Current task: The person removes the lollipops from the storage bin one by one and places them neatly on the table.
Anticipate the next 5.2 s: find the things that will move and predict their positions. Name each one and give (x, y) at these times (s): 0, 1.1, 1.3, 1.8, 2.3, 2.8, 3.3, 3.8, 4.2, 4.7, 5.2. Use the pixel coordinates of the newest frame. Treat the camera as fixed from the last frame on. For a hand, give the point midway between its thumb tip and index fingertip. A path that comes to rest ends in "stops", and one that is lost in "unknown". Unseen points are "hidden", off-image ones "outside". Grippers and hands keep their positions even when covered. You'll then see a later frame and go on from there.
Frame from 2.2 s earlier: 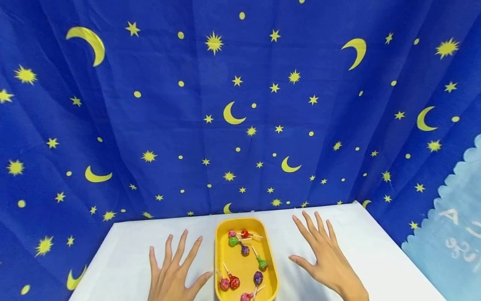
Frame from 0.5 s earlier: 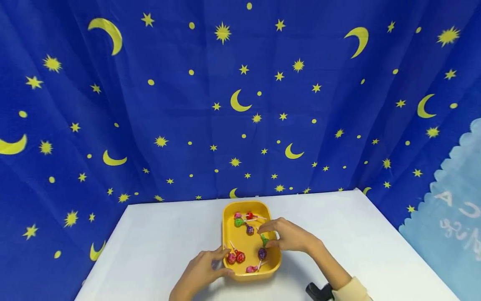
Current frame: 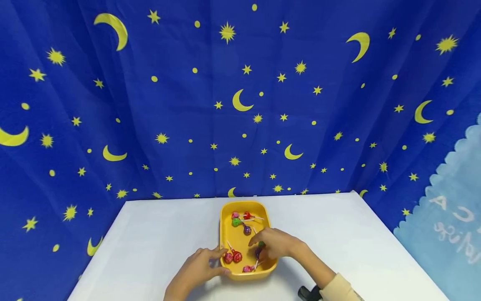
purple lollipop: (259, 253) (258, 257) (258, 257) (253, 257) (254, 241) (265, 215) (279, 211) (287, 217) stops
right hand: (255, 253) (255, 257) (255, 256) (253, 257) (252, 241) (264, 217) (278, 211) (286, 218) (286, 220) (279, 213) (254, 213)

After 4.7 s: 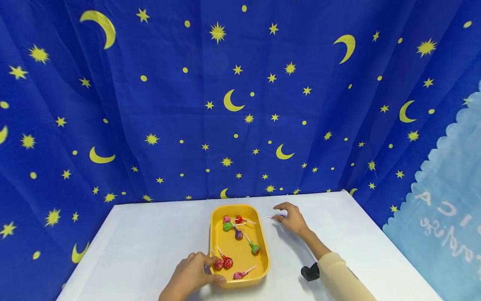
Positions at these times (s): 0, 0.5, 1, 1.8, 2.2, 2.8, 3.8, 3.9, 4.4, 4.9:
red lollipop: (227, 262) (227, 262) (227, 262) (227, 262) (226, 260) (227, 258) (234, 242) (236, 240) (243, 234) (252, 226)
right hand: (272, 213) (247, 213) (231, 234) (224, 259) (223, 263) (225, 259) (236, 244) (237, 242) (244, 236) (252, 228)

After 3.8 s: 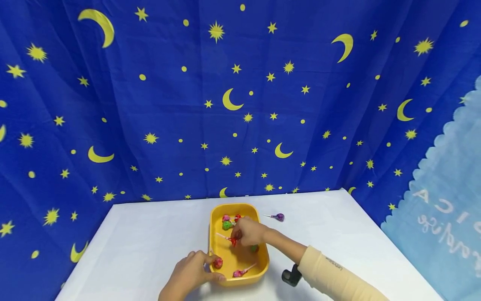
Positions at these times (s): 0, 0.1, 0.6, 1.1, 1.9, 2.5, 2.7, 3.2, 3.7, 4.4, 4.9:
red lollipop: (233, 241) (235, 239) (242, 233) (252, 225) (267, 218) (277, 222) (279, 225) (281, 228) stops
right hand: (235, 243) (236, 241) (243, 234) (252, 227) (266, 222) (276, 224) (279, 227) (281, 232) (280, 231) (283, 224) (273, 220)

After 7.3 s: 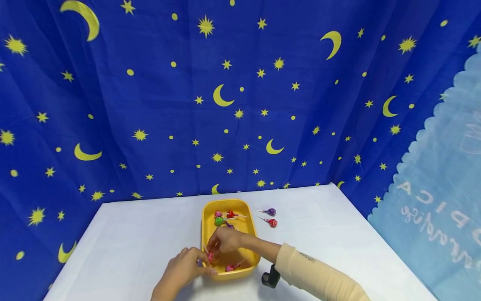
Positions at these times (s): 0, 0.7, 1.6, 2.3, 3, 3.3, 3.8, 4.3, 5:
pink lollipop: (210, 257) (213, 257) (227, 232) (252, 220) (268, 225) (270, 227) (271, 233) stops
right hand: (209, 257) (212, 256) (225, 235) (249, 223) (264, 226) (268, 229) (269, 235) stops

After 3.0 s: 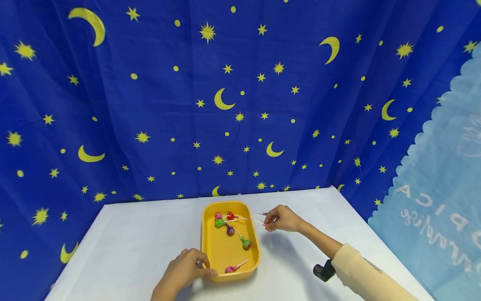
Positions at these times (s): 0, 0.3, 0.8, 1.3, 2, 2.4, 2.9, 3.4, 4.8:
pink lollipop: (268, 227) (269, 229) (270, 234) stops
right hand: (264, 228) (268, 231) (269, 236) (269, 237) (268, 237) (269, 237) (271, 235) (269, 228) (231, 247)

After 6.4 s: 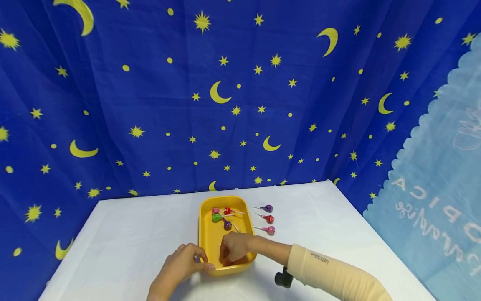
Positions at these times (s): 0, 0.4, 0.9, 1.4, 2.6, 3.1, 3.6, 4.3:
pink lollipop: (225, 263) (224, 263) (223, 262) (225, 262) (255, 226) (266, 227) (270, 238) (268, 244)
right hand: (222, 264) (224, 263) (224, 262) (226, 262) (253, 228) (263, 229) (270, 241) (267, 245)

